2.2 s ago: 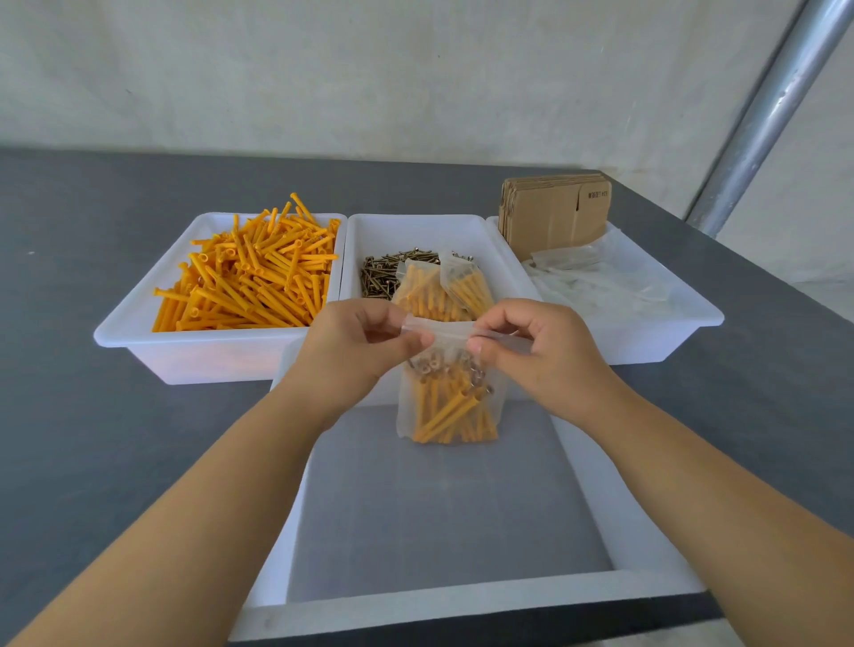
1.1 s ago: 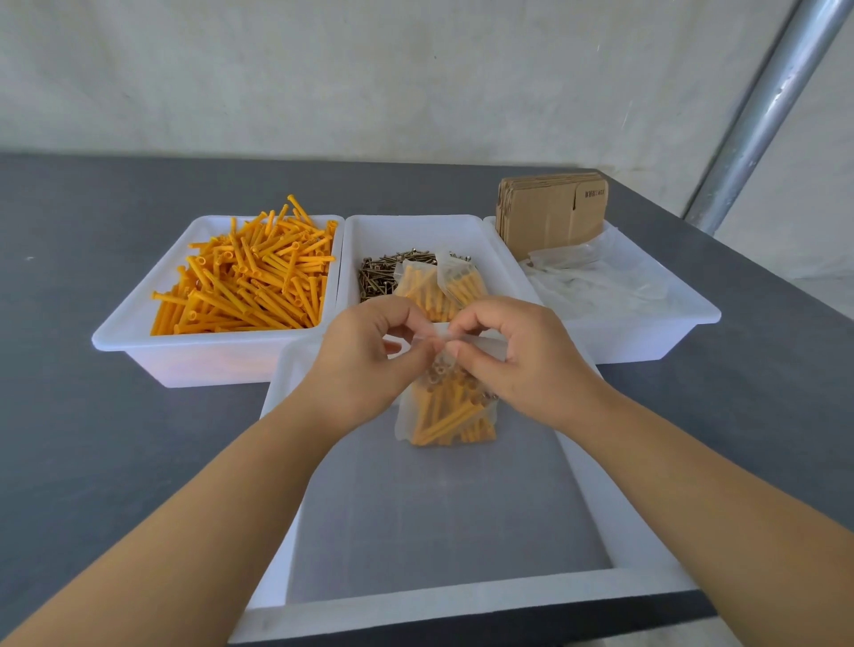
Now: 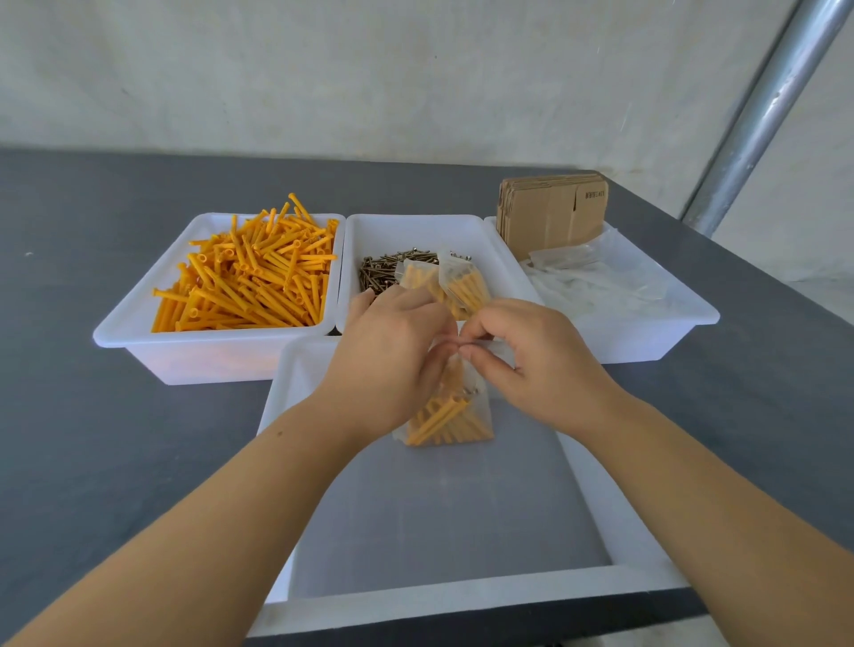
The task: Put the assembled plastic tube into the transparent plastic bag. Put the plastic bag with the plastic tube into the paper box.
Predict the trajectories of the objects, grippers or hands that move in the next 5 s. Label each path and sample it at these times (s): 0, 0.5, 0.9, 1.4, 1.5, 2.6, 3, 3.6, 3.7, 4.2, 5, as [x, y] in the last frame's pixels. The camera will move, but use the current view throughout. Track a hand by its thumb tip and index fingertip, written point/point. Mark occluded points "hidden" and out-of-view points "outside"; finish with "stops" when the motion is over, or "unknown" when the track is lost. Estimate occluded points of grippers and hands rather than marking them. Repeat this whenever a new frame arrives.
clear bag of yellow tubes: [448, 403] [442, 390] [446, 397] [450, 383] [447, 380] [435, 267] stops
empty white plastic tray: [448, 486] [448, 486] [448, 486] [448, 486] [448, 486] [459, 458] [434, 463] [223, 478] [98, 496] stops
left hand: [450, 341]/[450, 339] [415, 320]/[412, 323] [441, 341]/[442, 327] [407, 316]/[401, 325] [404, 315]/[395, 328] [412, 352]/[428, 314] [422, 343]/[416, 317] [420, 311]/[434, 296] [431, 301]/[439, 288] [457, 305]/[450, 290] [422, 360]/[433, 318]
right hand: [462, 344]/[465, 348] [496, 323]/[497, 330] [472, 334]/[472, 342] [495, 324]/[497, 333] [496, 326]/[499, 334] [515, 273]/[518, 276] [558, 368]/[577, 372] [411, 360]/[410, 360] [439, 321]/[444, 330] [534, 246]/[528, 220] [555, 209]/[545, 217]

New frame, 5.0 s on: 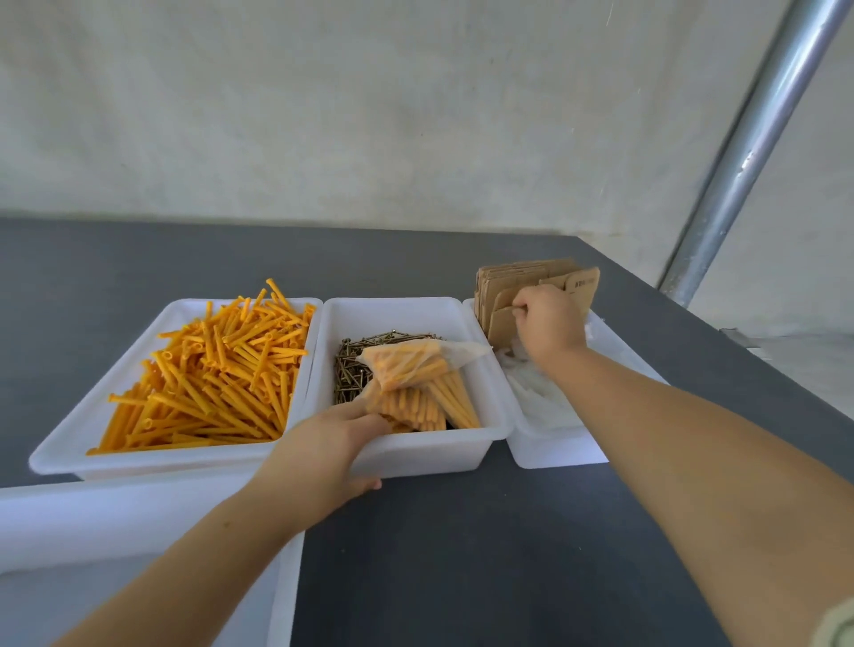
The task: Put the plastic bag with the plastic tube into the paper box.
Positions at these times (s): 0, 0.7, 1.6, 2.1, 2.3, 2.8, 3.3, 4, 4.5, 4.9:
small brown cardboard box: [544, 304] [465, 319] [466, 606] [459, 611] [454, 600] [446, 601] [454, 611] [440, 535] [448, 544] [443, 525]
left hand: [388, 477]/[401, 427] [350, 401]/[363, 362] [410, 469]/[424, 456] [382, 534]/[425, 516] [382, 550]/[401, 546] [422, 515]/[456, 432] [448, 602]/[463, 480] outside/[454, 475] [445, 553]/[432, 466] [433, 545]/[417, 429]
right hand: [529, 304]/[520, 309] [504, 256]/[472, 246] [537, 551]/[522, 588] [487, 610]/[544, 626] [478, 574]/[498, 540] [509, 566]/[471, 496] outside/[459, 511] [458, 509]/[449, 583] [504, 416]/[517, 457] [524, 477]/[511, 460]

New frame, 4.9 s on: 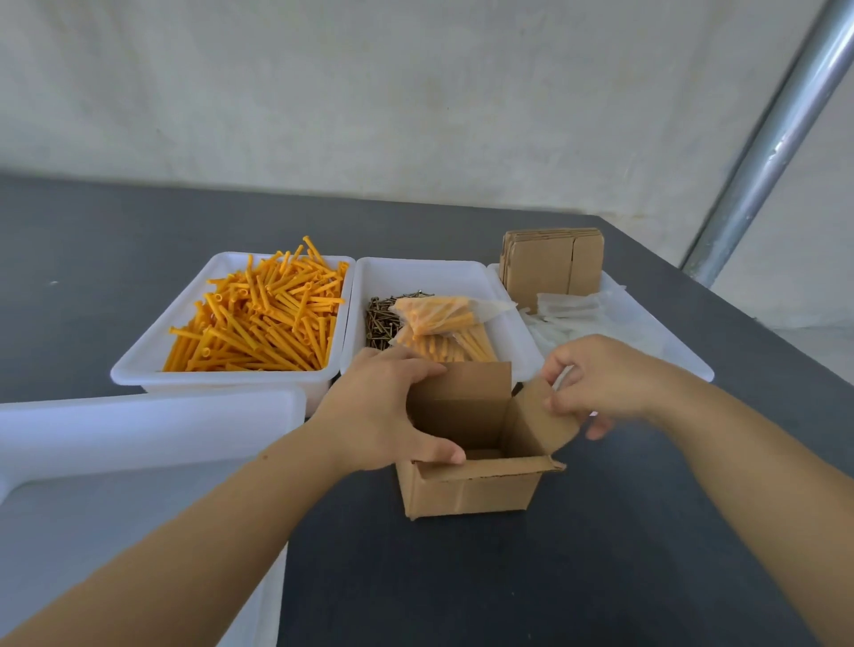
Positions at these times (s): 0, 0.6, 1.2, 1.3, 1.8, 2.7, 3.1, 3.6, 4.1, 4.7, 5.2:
clear bag of yellow tubes: [440, 315] [421, 315] [472, 254] [485, 242] [487, 364] [469, 442] [479, 445] [476, 442] [476, 442] [476, 442] hidden
small brown cardboard box: [472, 447] [470, 438] [474, 446] [473, 448] [473, 472] [466, 472] [465, 455] [462, 448] [460, 448] [472, 466] [476, 467]
clear bag of yellow tubes: [475, 344] [475, 344] [475, 344] [475, 344] [475, 344] [475, 344] [475, 344] [468, 339] [489, 300] [468, 344] [498, 422]
left hand: [467, 453]/[452, 363] [469, 464]/[449, 360] [467, 463]/[446, 363] [464, 463]/[445, 364] [463, 462]/[442, 364] [458, 465]/[442, 371] [458, 461]/[437, 365] [459, 459]/[438, 363] [459, 459]/[438, 366] [459, 459]/[446, 372] [444, 456]/[435, 374]
right hand: [547, 409]/[537, 394] [451, 336]/[423, 294] [486, 253]/[475, 255] [507, 236]/[482, 235] [482, 386]/[472, 356] [466, 409]/[462, 390] [469, 428]/[462, 432] [444, 338]/[464, 325] [486, 283]/[479, 286] [462, 349]/[437, 324] [471, 457]/[466, 431]

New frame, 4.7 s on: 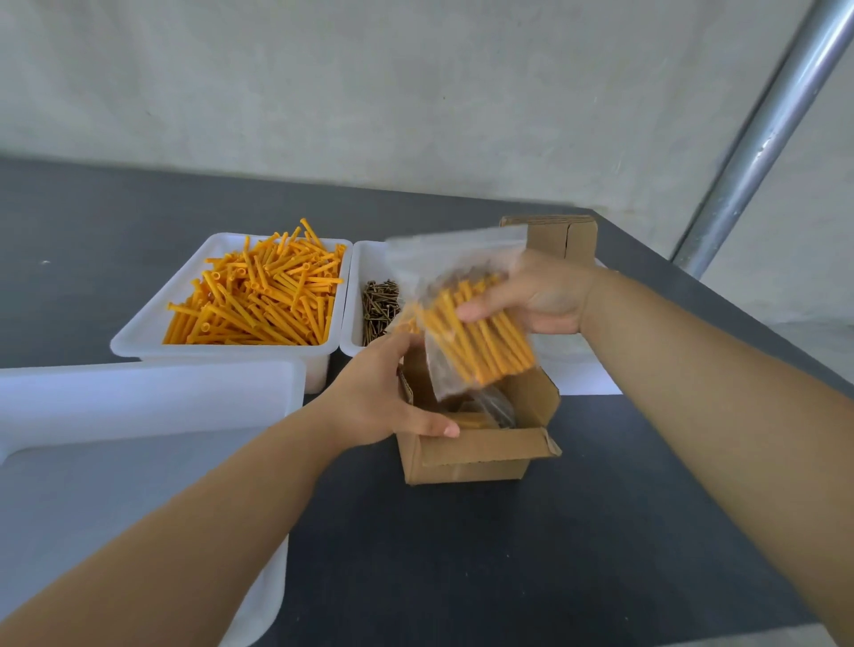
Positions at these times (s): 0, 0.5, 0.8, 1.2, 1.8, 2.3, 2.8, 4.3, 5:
small brown cardboard box: [472, 427] [474, 428] [474, 425] [475, 423] [473, 421] [478, 398] [528, 409] [615, 401] [615, 401]
clear bag of yellow tubes: [467, 316] [495, 394] [485, 395] [469, 402] [438, 393] [622, 387] stops
left hand: [458, 426]/[445, 346] [443, 424]/[434, 348] [445, 426]/[436, 354] [446, 423]/[437, 345] [449, 423]/[438, 350] [405, 336]/[438, 352] [393, 307]/[428, 336] [387, 304]/[416, 324] [385, 308]/[406, 325]
right hand: [461, 320]/[437, 297] [469, 427]/[464, 403] [443, 395]/[442, 374] [483, 384]/[465, 382] [440, 410]/[410, 414] [417, 439]/[438, 445] [436, 471]/[432, 449] [508, 264]/[516, 219] [546, 225]/[539, 225]

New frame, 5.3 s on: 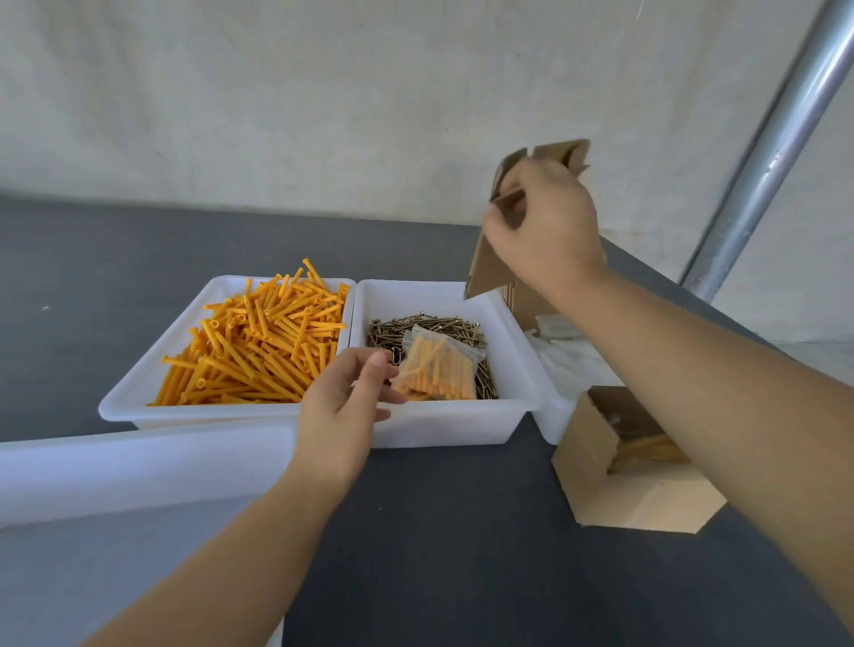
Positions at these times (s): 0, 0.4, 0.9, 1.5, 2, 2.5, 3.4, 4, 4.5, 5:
small brown cardboard box: [524, 224] [421, 346] [461, 472] [475, 491] [489, 528] [479, 519] [449, 502] [455, 488] [445, 475] [448, 487]
clear bag of yellow tubes: [438, 367] [438, 367] [438, 367] [438, 367] [438, 367] [438, 367] [438, 367] [438, 367] [437, 363] [452, 308]
left hand: [376, 355]/[394, 360] [289, 328]/[321, 318] [342, 334]/[403, 337] [475, 427]/[450, 381] [468, 439]/[479, 413] [455, 425]/[463, 395] [451, 485]/[455, 431] [443, 501]/[436, 391] [442, 512]/[434, 395] [441, 510]/[433, 395]
right hand: [496, 204]/[506, 196] [464, 282]/[478, 288] [543, 409]/[522, 407] [502, 428]/[501, 318] [528, 493]/[482, 407] [504, 454]/[487, 400] [497, 464]/[499, 519] [539, 385]/[539, 397] [419, 350]/[457, 347] [439, 294]/[436, 298]

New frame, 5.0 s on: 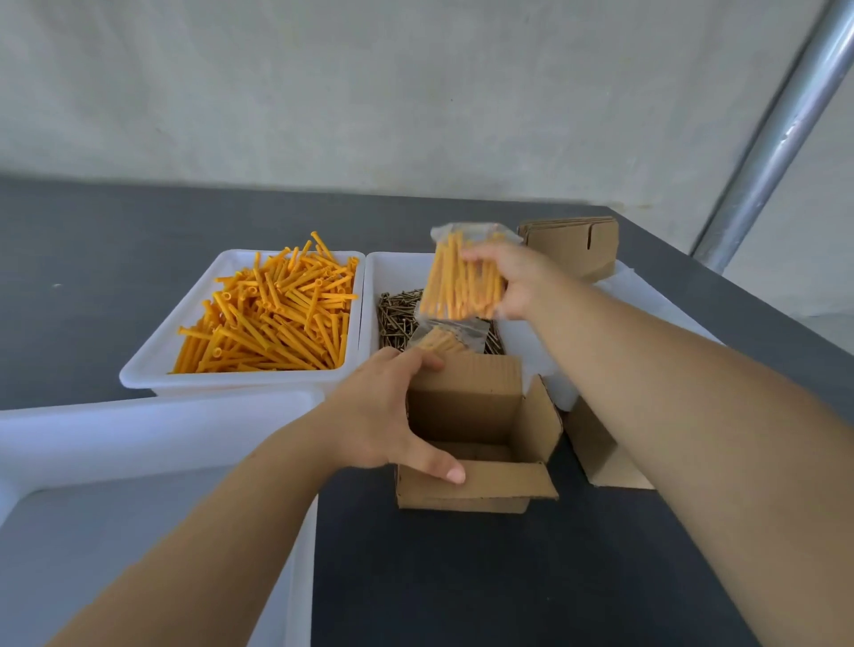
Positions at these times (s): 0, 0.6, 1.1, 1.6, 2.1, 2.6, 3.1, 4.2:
clear bag of yellow tubes: [466, 275] [510, 372] [481, 434] [500, 440] [471, 432] [471, 432] [471, 432] hidden
clear bag of yellow tubes: [447, 339] [447, 339] [447, 339] [447, 339] [444, 333] [451, 326] [509, 240] [483, 423]
left hand: [461, 468]/[448, 361] [470, 464]/[447, 382] [452, 460]/[439, 366] [452, 457]/[439, 360] [456, 456]/[442, 361] [451, 453]/[440, 363] [450, 454]/[441, 364] [451, 456]/[442, 377]
right hand: [451, 261]/[449, 266] [467, 385]/[495, 356] [443, 451]/[434, 432] [442, 443]/[440, 441] [424, 311]/[462, 315] [439, 329]/[460, 322] [494, 217]/[488, 234] [454, 454]/[448, 422]

